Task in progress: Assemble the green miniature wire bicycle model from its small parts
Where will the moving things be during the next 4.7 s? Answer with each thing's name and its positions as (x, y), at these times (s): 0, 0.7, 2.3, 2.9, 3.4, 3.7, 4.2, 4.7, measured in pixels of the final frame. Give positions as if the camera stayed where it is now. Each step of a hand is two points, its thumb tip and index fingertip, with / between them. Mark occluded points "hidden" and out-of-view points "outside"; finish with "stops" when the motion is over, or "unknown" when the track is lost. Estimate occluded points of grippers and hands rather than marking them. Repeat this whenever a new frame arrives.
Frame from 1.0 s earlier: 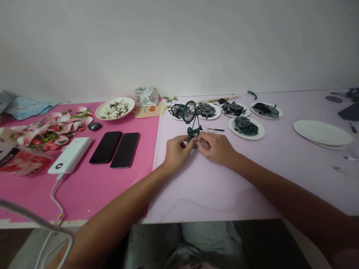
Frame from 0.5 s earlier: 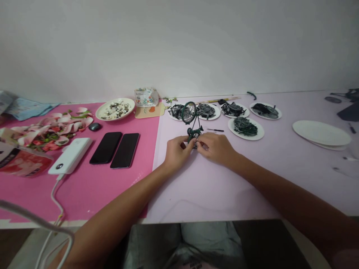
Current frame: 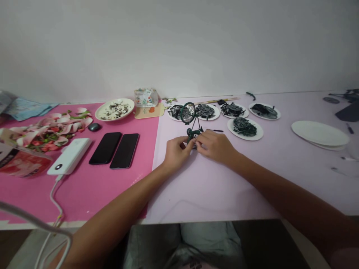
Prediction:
green miniature bicycle model: (192, 127) (191, 125) (173, 122) (178, 123) (176, 123) (177, 124) (177, 123) (175, 121)
left hand: (195, 139)/(189, 150) (195, 138)/(190, 147) (185, 125)/(182, 137) (188, 128)/(186, 137) (189, 129)/(185, 139) (189, 130)/(186, 138) (189, 129)/(186, 139) (193, 134)/(186, 137)

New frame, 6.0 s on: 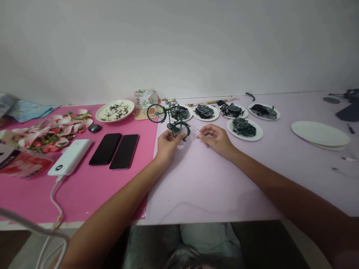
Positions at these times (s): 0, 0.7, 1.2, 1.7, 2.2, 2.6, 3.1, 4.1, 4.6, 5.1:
green miniature bicycle model: (169, 122) (172, 122) (174, 123) (181, 124) (182, 125) (181, 125) (180, 126) (171, 122) (174, 123) (178, 124)
left hand: (187, 133)/(179, 137) (188, 135)/(181, 137) (191, 136)/(183, 138) (195, 137)/(186, 143) (196, 139)/(185, 145) (196, 138)/(186, 144) (195, 139)/(189, 142) (187, 133)/(181, 136) (190, 136)/(184, 138) (193, 140)/(188, 141)
right hand: (197, 136)/(201, 134) (196, 140)/(199, 137) (193, 147)/(190, 144) (195, 142)/(193, 142) (196, 140)/(194, 142) (195, 140)/(194, 141) (195, 140)/(195, 141) (198, 137)/(194, 130) (198, 138)/(195, 138) (199, 140)/(198, 142)

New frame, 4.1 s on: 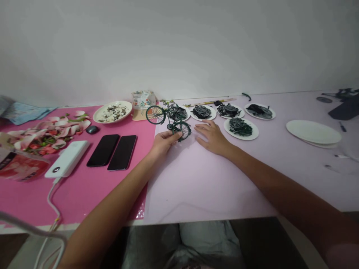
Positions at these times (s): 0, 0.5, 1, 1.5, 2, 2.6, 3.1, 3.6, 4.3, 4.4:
green miniature bicycle model: (169, 123) (171, 124) (176, 125) (190, 136) (190, 135) (169, 124) (177, 126) stops
left hand: (185, 133)/(178, 137) (187, 136)/(181, 138) (191, 140)/(185, 141) (185, 140)/(186, 137) (187, 140)/(186, 138) (187, 134)/(182, 137) (194, 138)/(185, 143) (195, 139)/(187, 145) stops
right hand: (196, 137)/(192, 130) (195, 138)/(193, 138) (196, 140)/(196, 142) (198, 139)/(194, 137) (201, 139)/(196, 135) (206, 130)/(209, 127) (198, 136)/(206, 136) (196, 137)/(206, 135) stops

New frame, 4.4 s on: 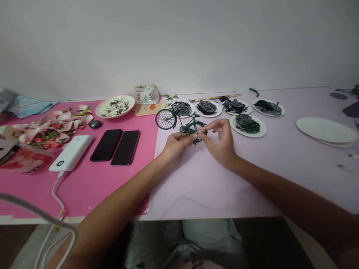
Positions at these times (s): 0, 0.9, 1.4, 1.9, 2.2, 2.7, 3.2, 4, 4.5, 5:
green miniature bicycle model: (181, 124) (180, 123) (178, 123) (175, 123) (173, 122) (170, 122) (172, 122) (179, 123) stops
small black-handled screwdriver: hidden hidden hidden (215, 128) (216, 122) (206, 128) (201, 130) (201, 135) stops
left hand: (201, 135)/(193, 140) (199, 135)/(193, 136) (198, 134)/(191, 134) (194, 132)/(188, 133) (193, 131)/(186, 134) (190, 129)/(183, 134) (191, 130)/(184, 135) (196, 134)/(188, 136) (191, 133)/(186, 135) (193, 135)/(187, 136)
right hand: (199, 134)/(213, 129) (199, 135)/(208, 128) (205, 129)/(207, 127) (213, 124)/(215, 130) (210, 122)/(209, 123) (202, 132)/(199, 131) (200, 134)/(196, 134) (195, 138)/(206, 142) (201, 137)/(200, 136) (198, 135)/(204, 139)

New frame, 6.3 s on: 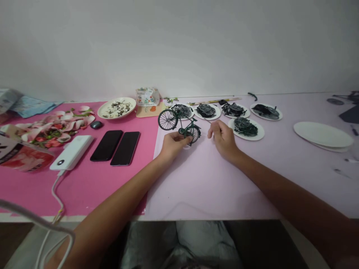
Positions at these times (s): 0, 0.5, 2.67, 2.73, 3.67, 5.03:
green miniature bicycle model: (179, 125) (191, 129) stops
small black-handled screwdriver: (214, 134) (215, 128) stops
left hand: (195, 138)/(191, 138) (200, 144)/(190, 149) unknown
right hand: (213, 122)/(210, 135) (200, 131)/(213, 131) stops

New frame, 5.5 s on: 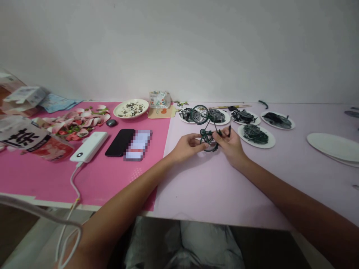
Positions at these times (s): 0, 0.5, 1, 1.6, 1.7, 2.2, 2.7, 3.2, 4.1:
left hand: (212, 145)/(205, 138) (213, 151)/(207, 138) (209, 147)/(203, 132) (210, 148)/(204, 135) (210, 147)/(203, 134) (209, 148)/(201, 131) (200, 141)/(194, 128) (198, 138)/(195, 126) (197, 140)/(201, 127)

